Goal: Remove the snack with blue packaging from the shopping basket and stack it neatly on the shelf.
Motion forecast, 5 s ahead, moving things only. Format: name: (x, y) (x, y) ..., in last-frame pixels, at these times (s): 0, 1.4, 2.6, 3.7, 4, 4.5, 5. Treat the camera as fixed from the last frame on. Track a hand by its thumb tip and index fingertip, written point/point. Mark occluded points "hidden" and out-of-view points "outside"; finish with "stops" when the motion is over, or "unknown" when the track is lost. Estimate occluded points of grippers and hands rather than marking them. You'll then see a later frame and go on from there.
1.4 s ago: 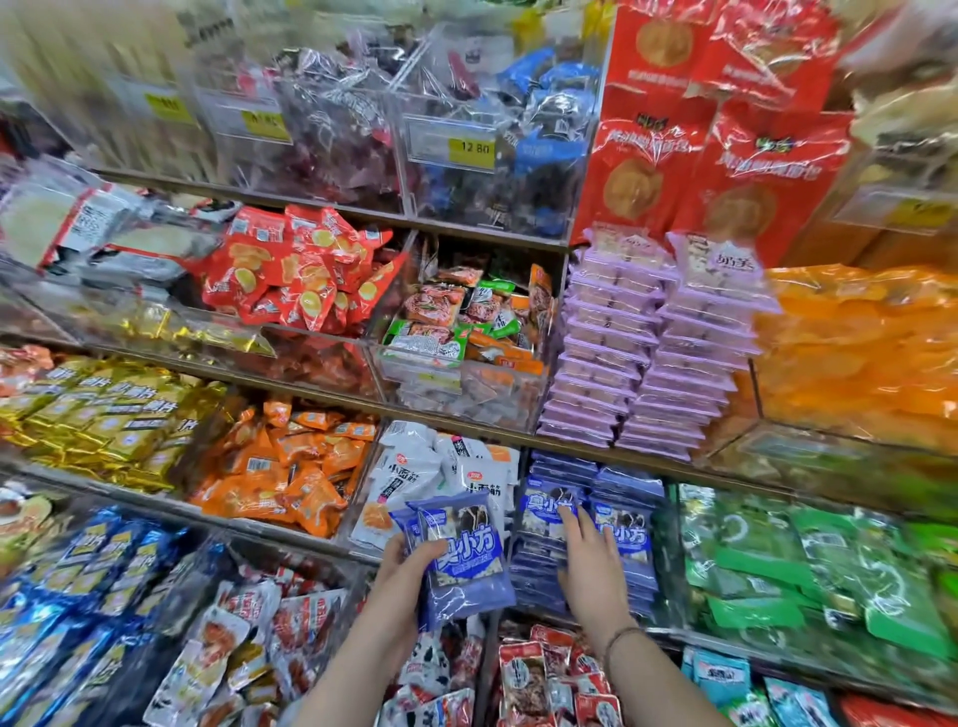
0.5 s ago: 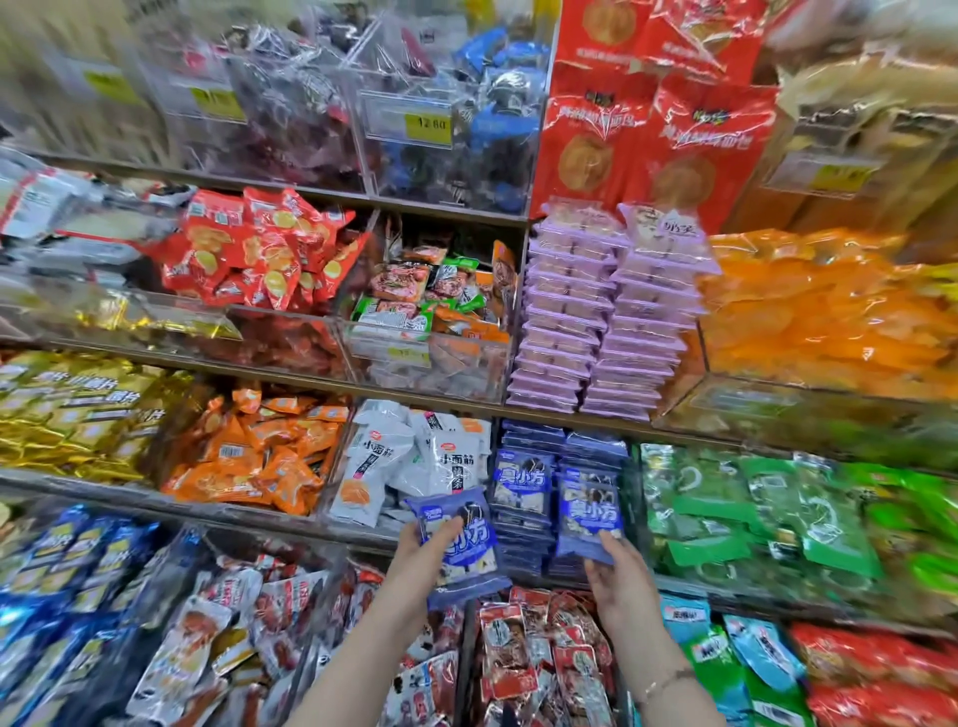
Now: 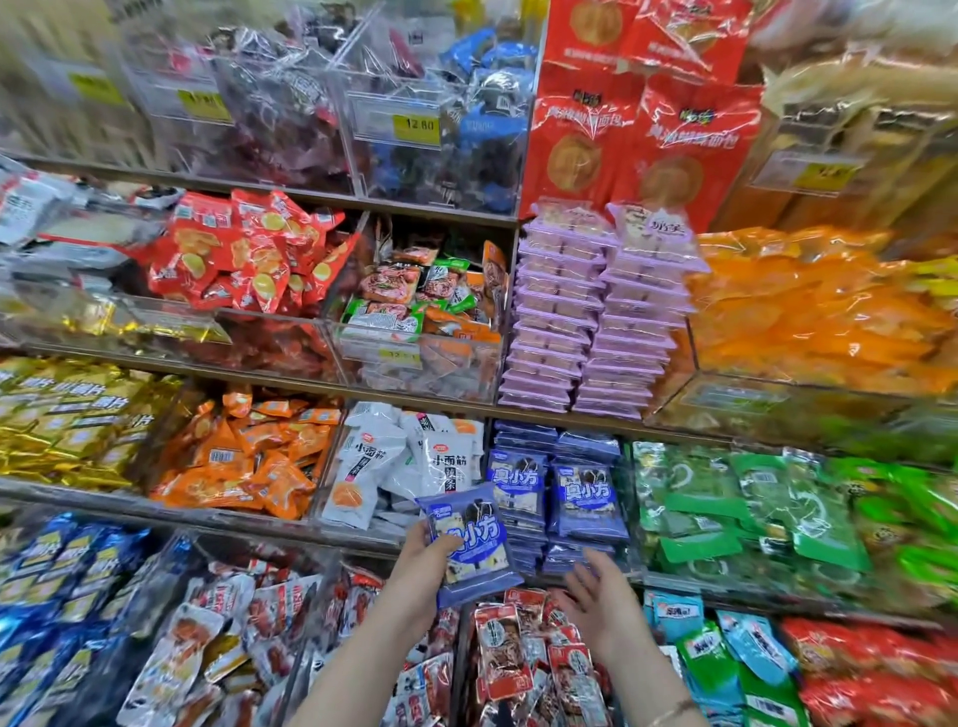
blue snack packet: (470, 543) (515, 481) (515, 481) (515, 481) (515, 481) (515, 481) hidden
left hand: (461, 538)/(452, 519) (491, 538)/(514, 480) (526, 569)/(532, 545) outside outside outside outside
right hand: (578, 549)/(577, 550) (595, 523)/(568, 464) (572, 553)/(579, 518) outside outside outside outside

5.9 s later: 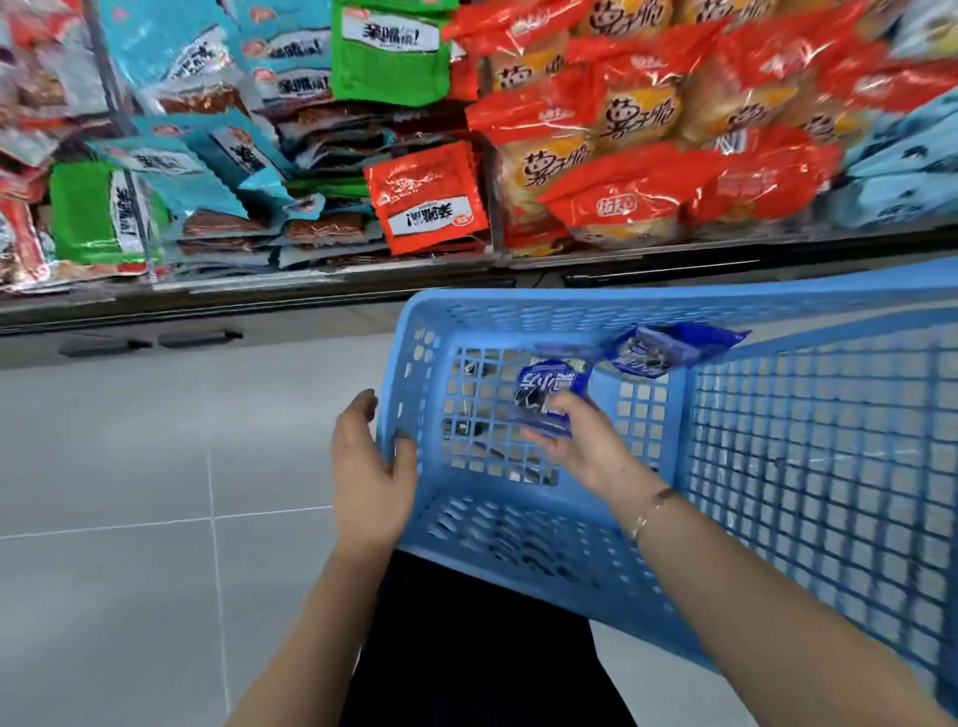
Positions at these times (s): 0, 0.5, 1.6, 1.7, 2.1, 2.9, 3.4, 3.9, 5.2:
blue snack packet: (549, 390) (552, 400) (522, 415) (528, 417) (525, 401) (464, 419) (485, 436) (470, 441) (274, 702)
blue snack packet: (645, 352) (645, 352) (596, 421) (585, 423) (557, 405) (486, 403) (510, 425) (495, 429) (308, 651)
blue snack packet: (704, 340) (704, 340) (704, 340) (704, 340) (704, 340) (685, 363) (672, 390) (598, 430) (746, 522)
left hand: (398, 432)/(379, 398) (539, 426)/(531, 410) (507, 391)/(508, 378) (504, 379)/(514, 381) (560, 414)/(535, 380) (487, 414)/(469, 382) (512, 433)/(491, 402) (499, 434)/(476, 405) (314, 622)/(313, 602)
right hand: (542, 405)/(550, 402) (561, 419)/(552, 399) (620, 428)/(611, 418) (604, 425)/(600, 424) (624, 385)/(612, 384) (652, 373)/(665, 369) (646, 407)/(645, 399) (619, 412)/(619, 375) (763, 533)/(742, 519)

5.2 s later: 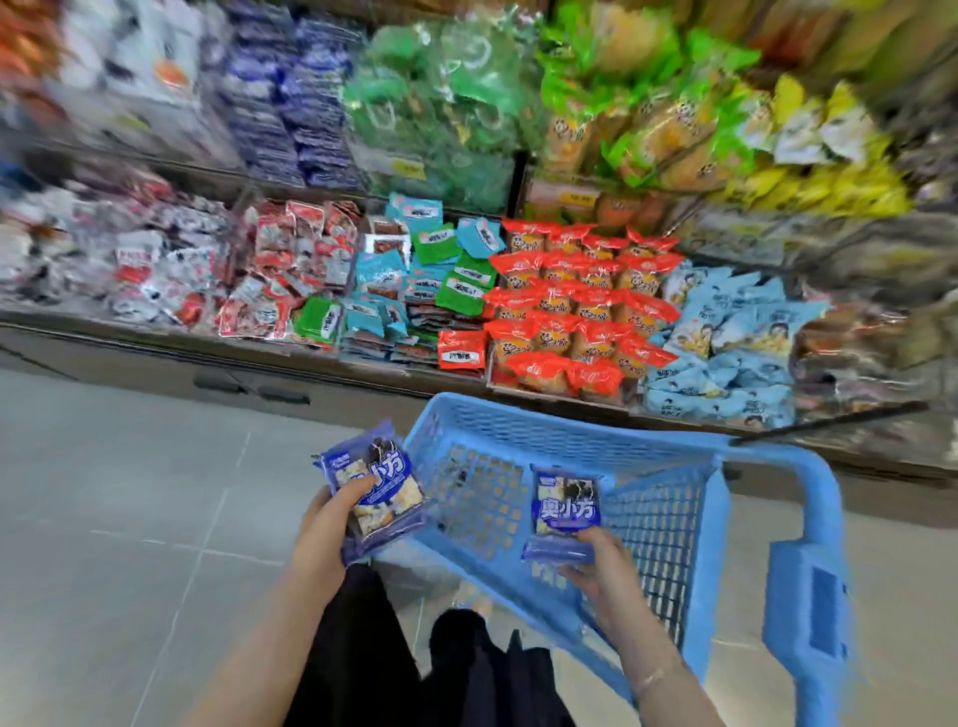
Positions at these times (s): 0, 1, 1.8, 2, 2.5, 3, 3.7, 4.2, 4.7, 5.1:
blue snack packet: (356, 502) (27, 276) (68, 76) (58, 52) (86, 45) (84, 35) (149, 62) (211, 18) outside outside
blue snack packet: (376, 486) (117, 278) (145, 108) (138, 87) (162, 81) (177, 86) (342, 70) (334, 66) stops
blue snack packet: (564, 514) (309, 303) (237, 49) (235, 38) (238, 46) (238, 46) (238, 46) hidden hidden hidden
left hand: (376, 484)/(378, 476) (60, 252)/(81, 251) (82, 51)/(107, 74) (79, 31)/(106, 52) (98, 15)/(120, 40) (121, 24)/(145, 44) (146, 35)/(166, 64) (220, 23)/(223, 19) (264, 91)/(257, 18) (265, 113)/(269, 25)
right hand: (577, 533)/(572, 528) (327, 323)/(336, 321) (252, 73)/(269, 72) (247, 55)/(268, 53) (266, 79)/(282, 81) (136, 44)/(162, 55) (311, 51)/(337, 77) (281, 98)/(300, 95) (304, 112)/(318, 26) (318, 105)/(325, 18)

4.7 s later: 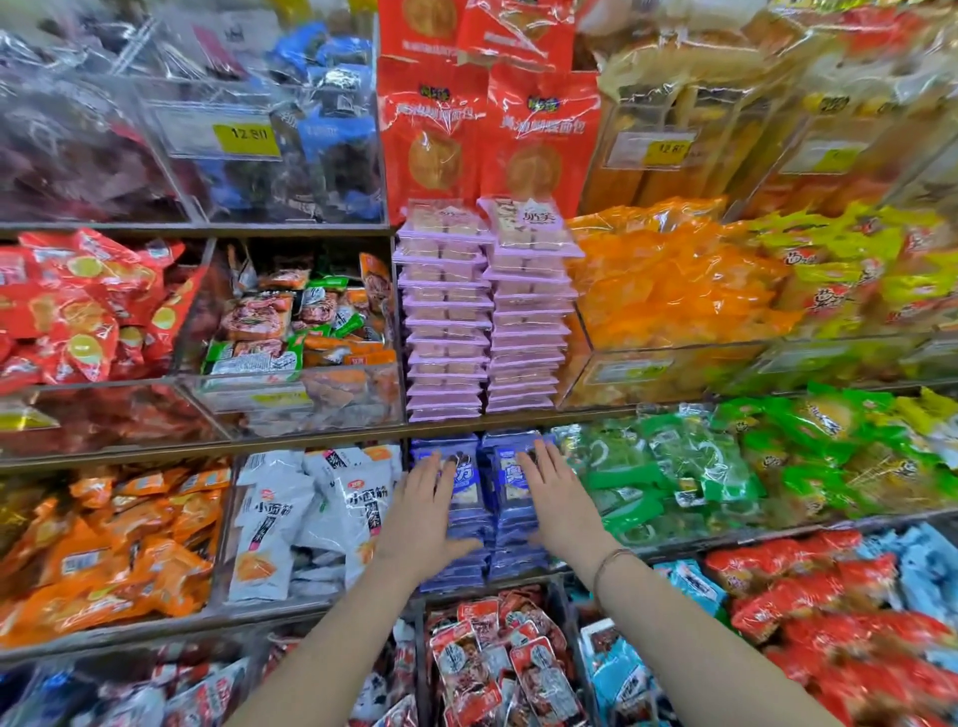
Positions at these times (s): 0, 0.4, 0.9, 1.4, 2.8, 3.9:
left hand: (484, 531)/(453, 453) (459, 536)/(452, 448) (491, 496)/(456, 430) (535, 503)/(528, 440) (514, 521)/(526, 438) (512, 521)/(526, 439)
right hand: (520, 533)/(518, 447) (520, 514)/(516, 434) (529, 532)/(526, 518) (527, 530)/(497, 532) (515, 546)/(506, 551) (493, 540)/(512, 560)

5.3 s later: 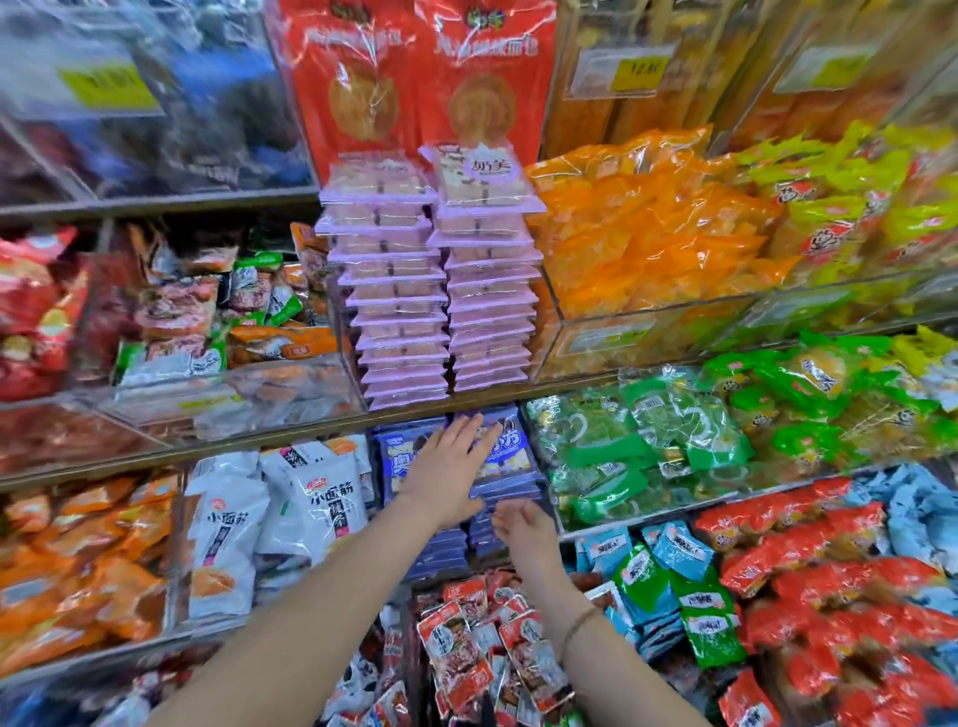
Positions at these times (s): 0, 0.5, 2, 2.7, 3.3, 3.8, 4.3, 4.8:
left hand: (487, 495)/(498, 415) (491, 492)/(498, 414) (443, 525)/(432, 432) (447, 486)/(433, 421) (445, 255)/(421, 176) (433, 274)/(392, 176) (448, 270)/(405, 159) (381, 194)/(314, 184)
right hand: (507, 511)/(493, 520) (488, 508)/(485, 521) (450, 568)/(438, 569) (455, 552)/(445, 559) (472, 257)/(479, 173) (471, 255)/(446, 150) (465, 263)/(447, 141) (487, 265)/(503, 115)

